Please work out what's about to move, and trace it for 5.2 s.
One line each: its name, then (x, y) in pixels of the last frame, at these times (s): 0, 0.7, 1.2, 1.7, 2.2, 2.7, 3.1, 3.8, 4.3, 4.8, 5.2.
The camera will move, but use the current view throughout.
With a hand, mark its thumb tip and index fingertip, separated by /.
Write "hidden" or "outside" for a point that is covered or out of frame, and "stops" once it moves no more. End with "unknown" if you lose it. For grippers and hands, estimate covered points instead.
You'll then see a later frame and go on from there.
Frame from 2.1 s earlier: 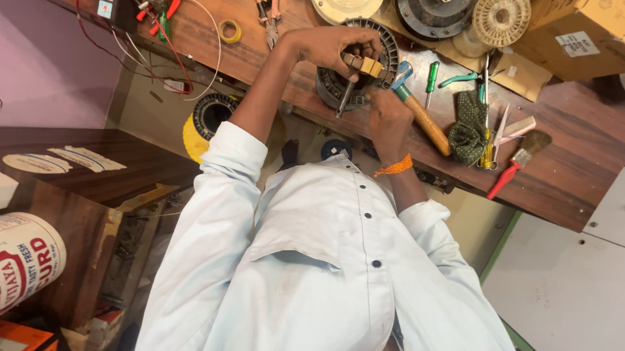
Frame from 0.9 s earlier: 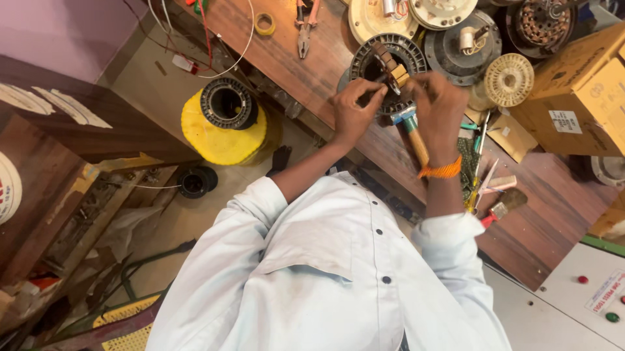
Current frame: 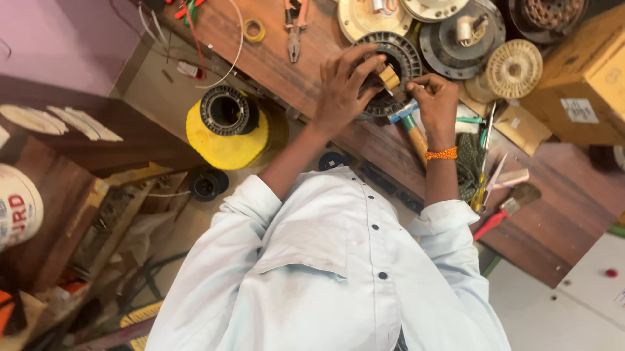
thin copper winding wire: (405, 85) (379, 103) (369, 113) (397, 73) (404, 61) (418, 90) (400, 100) (365, 122) (370, 116) (401, 63) (403, 71)
left hand: (383, 88)/(381, 58) (382, 92)/(400, 74) (377, 95)/(392, 84) (374, 81)/(371, 84) (374, 83)/(363, 87) (384, 80)/(402, 59) (373, 92)/(392, 76) (375, 104)/(391, 94) (381, 112)/(376, 102) (376, 85)/(363, 53) (384, 79)/(387, 54)
right hand: (409, 82)/(409, 82) (382, 107)/(383, 102) (369, 118)/(369, 118) (411, 68)/(409, 70) (408, 58)/(409, 57) (421, 92)/(424, 90) (404, 102)/(403, 98) (368, 129)/(367, 128) (376, 122)/(372, 116) (406, 60)/(408, 61) (403, 69)/(404, 68)

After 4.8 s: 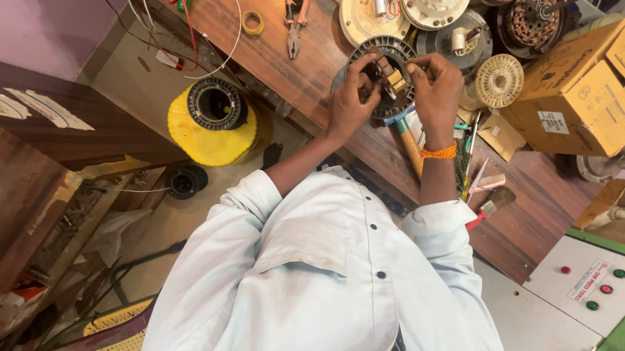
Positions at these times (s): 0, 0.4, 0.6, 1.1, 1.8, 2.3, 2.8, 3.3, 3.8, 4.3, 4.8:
metal fan stator with shaft and copper coils: (392, 76) (393, 78) (390, 78) (380, 85) (385, 85) stops
thin copper winding wire: (404, 68) (401, 76) (403, 79) (397, 103) (366, 113) (392, 81) (399, 66) (409, 102) (372, 106) (377, 127) (394, 76)
left hand: (377, 88)/(368, 56) (387, 83)/(396, 58) (383, 90)/(406, 62) (375, 100)/(395, 86) (365, 94)/(381, 77) (374, 90)/(370, 92) (373, 92)/(368, 95) (383, 85)/(394, 67) (372, 90)/(397, 74) (384, 109)/(375, 103) (377, 86)/(372, 93)
right hand: (409, 66)/(411, 67) (401, 74)/(403, 73) (406, 79)/(406, 80) (402, 107)/(401, 102) (369, 118)/(369, 117) (406, 80)/(405, 77) (401, 66)/(401, 63) (412, 104)/(413, 98) (372, 111)/(373, 108) (380, 130)/(380, 125) (399, 70)/(401, 69)

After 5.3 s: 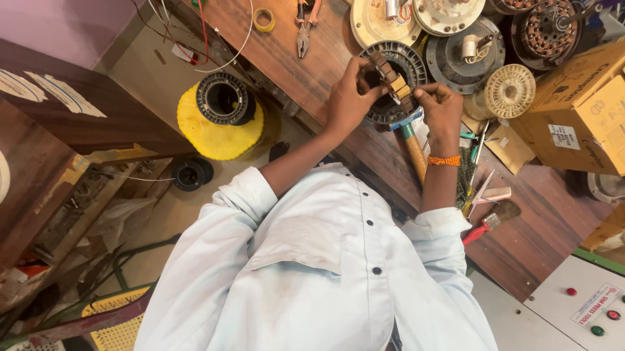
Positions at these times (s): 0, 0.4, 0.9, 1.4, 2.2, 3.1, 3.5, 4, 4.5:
thin copper winding wire: (412, 92) (421, 111) (380, 114) (394, 112) (379, 123) (408, 82) (426, 107) (376, 111) (385, 123)
left hand: (386, 89)/(370, 71) (382, 100)/(399, 73) (380, 103)/(402, 88) (386, 103)/(403, 86) (385, 112)/(381, 104) (383, 91)/(374, 94) (382, 98)/(395, 72) (385, 94)/(402, 78) (386, 121)/(387, 109)
right hand: (415, 92)/(417, 90) (424, 112)/(426, 109) (383, 115)/(382, 111) (398, 120)/(396, 112) (388, 131)/(386, 126) (411, 78)/(411, 77) (427, 108)/(429, 106) (380, 113)/(379, 110) (385, 126)/(387, 123)

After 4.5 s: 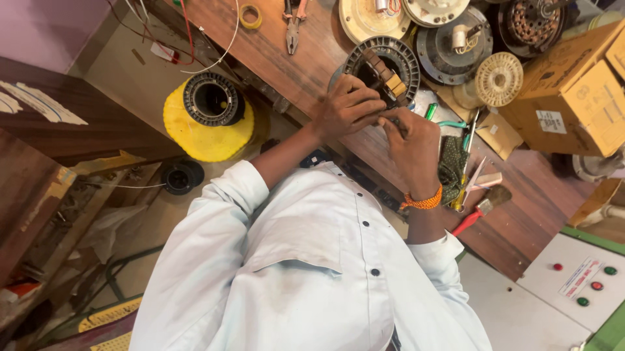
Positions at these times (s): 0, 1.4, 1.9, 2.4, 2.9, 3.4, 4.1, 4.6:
metal fan stator with shaft and copper coils: (390, 79) (387, 83) (382, 83) (378, 80) (373, 75) (385, 75) stops
thin copper winding wire: (380, 118) (412, 109) (397, 106) (395, 97) (394, 87) (392, 78) (401, 65) (407, 70)
left hand: (381, 115)/(382, 103) (377, 95)/(399, 65) (375, 96)/(398, 79) (375, 98)/(406, 74) (360, 114)/(362, 103) (369, 88)/(362, 95) (366, 91)/(358, 99) (374, 86)/(369, 65)
right hand: (381, 122)/(383, 118) (416, 112)/(415, 107) (401, 108)/(400, 105) (371, 117)/(367, 107) (358, 133)/(358, 126) (402, 70)/(404, 71) (403, 62)/(405, 61) (411, 65)/(413, 65)

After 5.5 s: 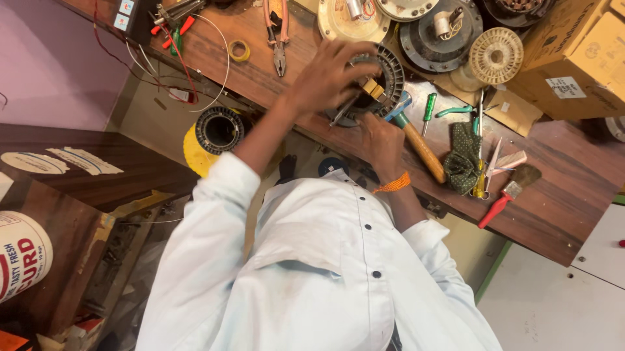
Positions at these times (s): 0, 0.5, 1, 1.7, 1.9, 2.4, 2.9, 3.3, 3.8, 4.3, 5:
thin copper winding wire: (358, 119) (381, 82) (393, 71) (380, 109) (357, 111) (378, 105) (382, 63) (387, 63) (386, 65) (386, 90) (359, 117)
left hand: (363, 94)/(377, 74) (356, 97)/(352, 98) (365, 88)/(355, 83) (362, 96)/(377, 78) (362, 94)/(381, 75) (365, 98)/(358, 84) (360, 88)/(346, 60) (355, 88)/(350, 67) (368, 89)/(368, 66) (349, 84)/(375, 70) (370, 95)/(391, 68)
right hand: (358, 120)/(359, 118) (393, 77)/(393, 75) (394, 69)/(396, 67) (386, 112)/(381, 109) (362, 113)/(359, 110) (384, 105)/(385, 101) (382, 62)/(386, 63) (389, 60)/(391, 60) (393, 63)/(393, 63) (389, 94)/(389, 89) (361, 118)/(362, 117)

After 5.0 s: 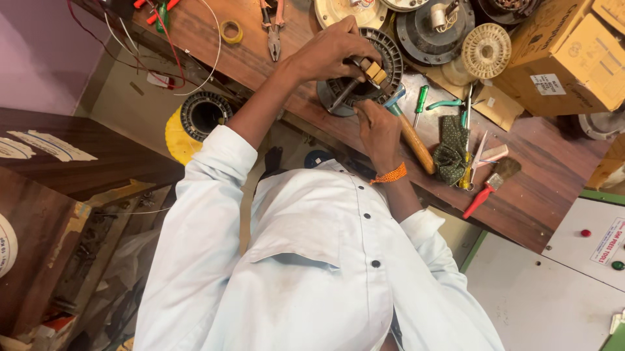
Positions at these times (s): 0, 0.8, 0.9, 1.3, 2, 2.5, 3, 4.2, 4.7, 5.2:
thin copper winding wire: (355, 106) (387, 54) (385, 51) (386, 49) (392, 42) (396, 35) (399, 96) (382, 58) stops
left hand: (367, 84)/(390, 57) (362, 77)/(369, 53) (362, 76)/(370, 52) (360, 75)/(365, 56) (361, 79)/(364, 57) (363, 83)/(367, 56) (358, 82)/(375, 67) (358, 84)/(353, 48) (355, 84)/(359, 57) (356, 83)/(365, 53)
right hand: (357, 107)/(358, 106) (391, 50)/(392, 50) (388, 47)/(390, 48) (389, 44)/(390, 43) (395, 36)/(399, 35) (399, 31)/(400, 31) (403, 95)/(402, 94) (386, 54)/(386, 54) stops

